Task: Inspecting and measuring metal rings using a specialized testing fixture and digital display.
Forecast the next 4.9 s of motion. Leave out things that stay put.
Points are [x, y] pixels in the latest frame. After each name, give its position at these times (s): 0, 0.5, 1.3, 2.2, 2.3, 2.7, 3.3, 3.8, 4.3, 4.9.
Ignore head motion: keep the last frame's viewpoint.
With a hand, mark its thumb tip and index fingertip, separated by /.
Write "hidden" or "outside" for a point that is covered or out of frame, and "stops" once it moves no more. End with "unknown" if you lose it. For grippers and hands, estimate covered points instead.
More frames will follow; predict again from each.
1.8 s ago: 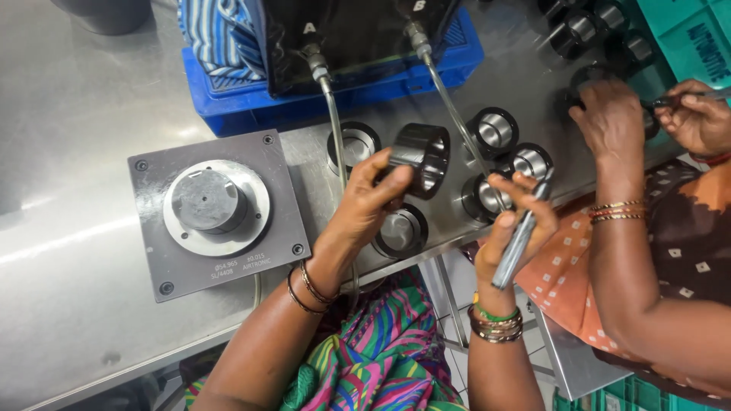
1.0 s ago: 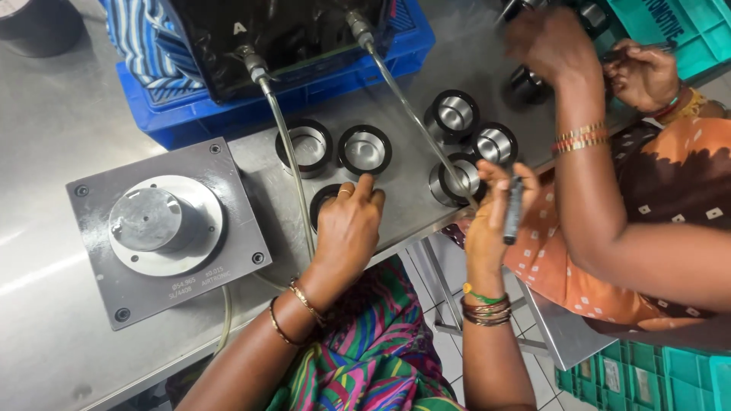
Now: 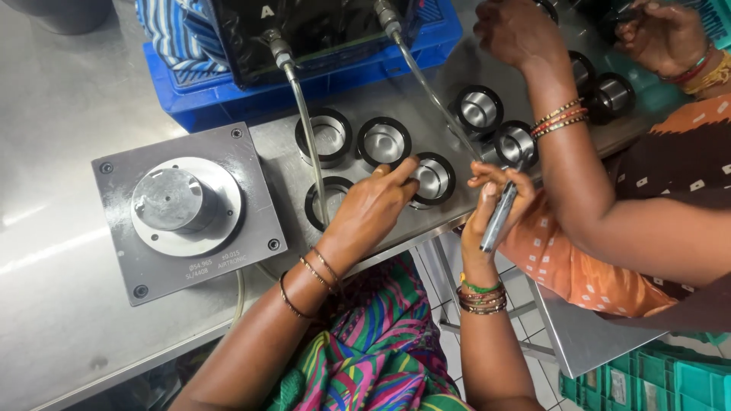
black marker pen: [498, 217] [496, 214] [495, 211] [459, 200] [457, 196] [457, 190] [508, 215] [483, 211] [482, 206] [559, 202]
black metal ring: [429, 178] [425, 167] [420, 171] [419, 169] [418, 169] [417, 168] [418, 167] [422, 163] [422, 161] [419, 117]
left hand: [405, 196]/[404, 193] [420, 196]/[410, 188] [427, 203]/[427, 194] [404, 199]/[406, 196] [404, 199]/[405, 196] [406, 199]/[405, 196] [430, 192]/[418, 181] [406, 146]/[414, 167] [408, 144]/[416, 166] [418, 165]/[430, 135]
right hand: [489, 186]/[509, 171] [488, 180]/[505, 168] [487, 179]/[503, 168] [438, 179]/[449, 172] [433, 173]/[444, 171] [435, 170]/[445, 171] [490, 196]/[494, 188] [462, 193]/[469, 189] [462, 187]/[470, 183] [555, 184]/[562, 174]

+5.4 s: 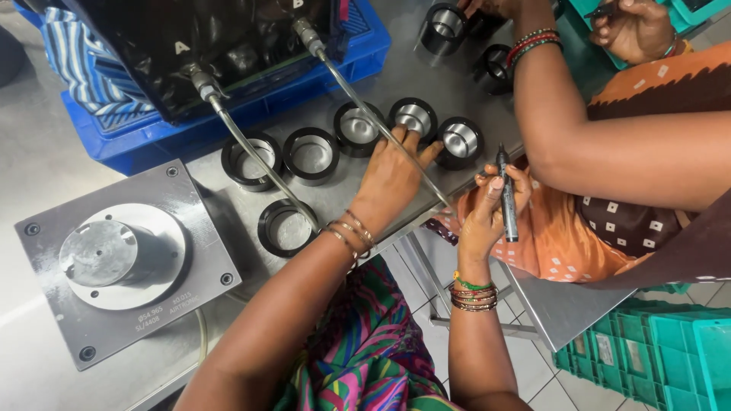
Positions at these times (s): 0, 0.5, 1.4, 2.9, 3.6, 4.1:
black marker pen: [507, 196] [501, 206] [426, 220] [394, 204] [423, 225] [413, 217]
black metal ring: [412, 120] [363, 184] [359, 190] [358, 188] [361, 174] [361, 172]
left hand: [417, 166]/[435, 143] [348, 222]/[357, 206] [365, 221]/[363, 211] [353, 225]/[352, 219] [347, 161]/[355, 175] [344, 158]/[355, 171]
right hand: [500, 180]/[507, 169] [486, 192]/[500, 179] [408, 212]/[427, 195] [366, 191]/[378, 185] [399, 212]/[411, 203] [386, 204]/[399, 200]

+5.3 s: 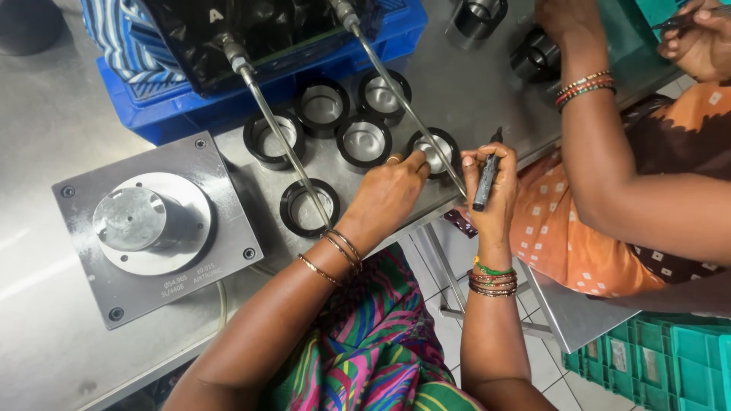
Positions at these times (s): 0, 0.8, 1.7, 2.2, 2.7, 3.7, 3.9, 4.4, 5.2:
black marker pen: [488, 174] [454, 216] [410, 247] [389, 245] [333, 282] outside outside stops
black metal ring: [433, 153] [400, 185] [394, 188] [394, 188] [394, 188] [390, 183] [400, 179] [202, 201] [98, 240]
left hand: [409, 185]/[420, 173] [378, 221]/[390, 202] [246, 148]/[277, 156] [200, 202]/[282, 145] [87, 312]/[261, 215] outside [79, 61]/[112, 63] [3, 209]/[79, 182] outside/[60, 196]
right hand: [467, 157]/[483, 151] [431, 198]/[434, 183] [415, 261]/[412, 222] [393, 260]/[385, 227] [331, 262]/[318, 256] [365, 211]/[400, 151] [377, 203]/[406, 151] [202, 242]/[187, 153] [103, 277]/[104, 219]

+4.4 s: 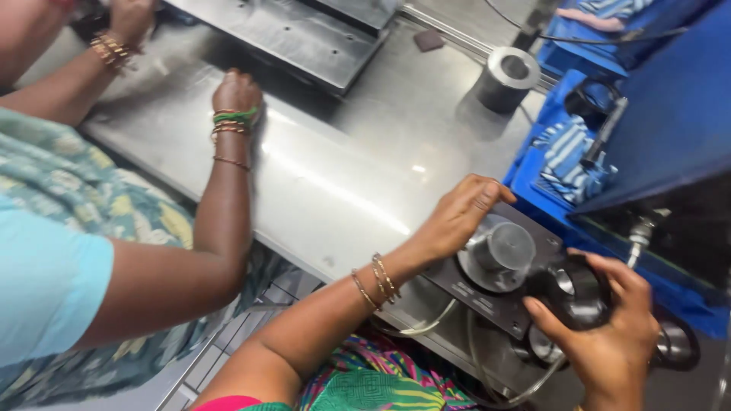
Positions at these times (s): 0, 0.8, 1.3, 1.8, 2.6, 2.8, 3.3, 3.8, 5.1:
black metal ring: [617, 344] [617, 344] [617, 344] [617, 344] [617, 344] [616, 342] [603, 367] [611, 373] [488, 228]
black metal ring: [574, 291] [499, 243] [510, 236] [520, 235] [520, 241] [519, 242] [532, 247] [536, 254] [325, 155]
left hand: [491, 186]/[508, 199] [470, 180]/[489, 193] [477, 176]/[493, 193] [483, 176]/[498, 191] [512, 254]/[517, 197] [512, 285]/[526, 214] [501, 284]/[525, 225] [503, 288]/[529, 217] [461, 201]/[463, 179]
right hand: [529, 300]/[598, 260] [463, 251]/[512, 236] [467, 248]/[526, 225] [474, 245]/[528, 233] [525, 275]/[590, 243] [613, 322]/[632, 317] [573, 362]/[645, 358] [588, 367]/[659, 360] [463, 245]/[514, 201]

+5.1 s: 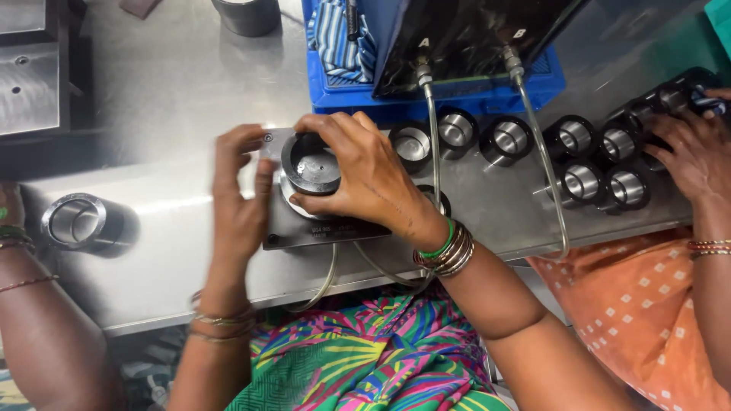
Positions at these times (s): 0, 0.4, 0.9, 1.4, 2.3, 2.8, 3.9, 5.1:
black metal ring: [410, 145] [410, 145] [410, 145] [410, 145] [410, 145] [410, 145] [421, 185] [471, 156]
black metal ring: [432, 202] [432, 202] [432, 202] [427, 211] [484, 164] [296, 169] [328, 170] [143, 194]
black metal ring: [313, 163] [325, 162] [322, 166] [322, 174] [328, 167] [153, 205] outside outside
left hand: [260, 159]/[252, 135] [282, 144]/[299, 120] [264, 146]/[289, 122] [347, 207]/[324, 140] [363, 193]/[330, 132] [204, 202]/[150, 186] [364, 212]/[325, 138] [197, 204]/[160, 213]
right hand: [295, 200]/[301, 126] [299, 196]/[304, 118] [303, 196]/[304, 125] [435, 248]/[443, 183] [444, 199]/[479, 123] [295, 202]/[297, 133] [408, 216]/[431, 199] [442, 183]/[490, 119]

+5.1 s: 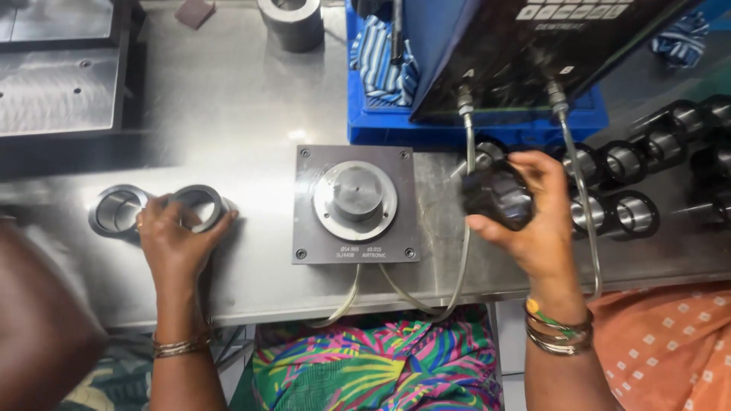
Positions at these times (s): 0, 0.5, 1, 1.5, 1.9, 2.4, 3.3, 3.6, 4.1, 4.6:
black metal ring: [500, 194] [351, 197] [360, 193] [363, 198] [370, 200] [248, 180] [130, 217] stops
black metal ring: [485, 154] [485, 154] [483, 166] [483, 194] [482, 209] [498, 218] [358, 197] [362, 194] [361, 203] [360, 205]
black metal ring: [196, 210] [126, 205] stops
black metal ring: [531, 176] [531, 176] [531, 176] [531, 176] [531, 176] [531, 176] [531, 176] [512, 180] [503, 209] [503, 208]
left hand: [232, 219]/[199, 226] [222, 201]/[206, 192] [385, 220]/[361, 163] [377, 250]/[367, 177] [386, 237]/[370, 171] [288, 196]/[243, 156] [285, 194]/[259, 168] [392, 224]/[358, 161] [389, 237]/[367, 170] [385, 231]/[368, 179]
right hand: [470, 217]/[519, 158] [338, 234]/[350, 164] [456, 200]/[478, 182] [460, 220]/[486, 210] [446, 232]/[490, 183] [476, 227]/[512, 210] [343, 241]/[367, 173] [488, 180]/[509, 169] [475, 229]/[515, 198] [470, 225]/[518, 186]

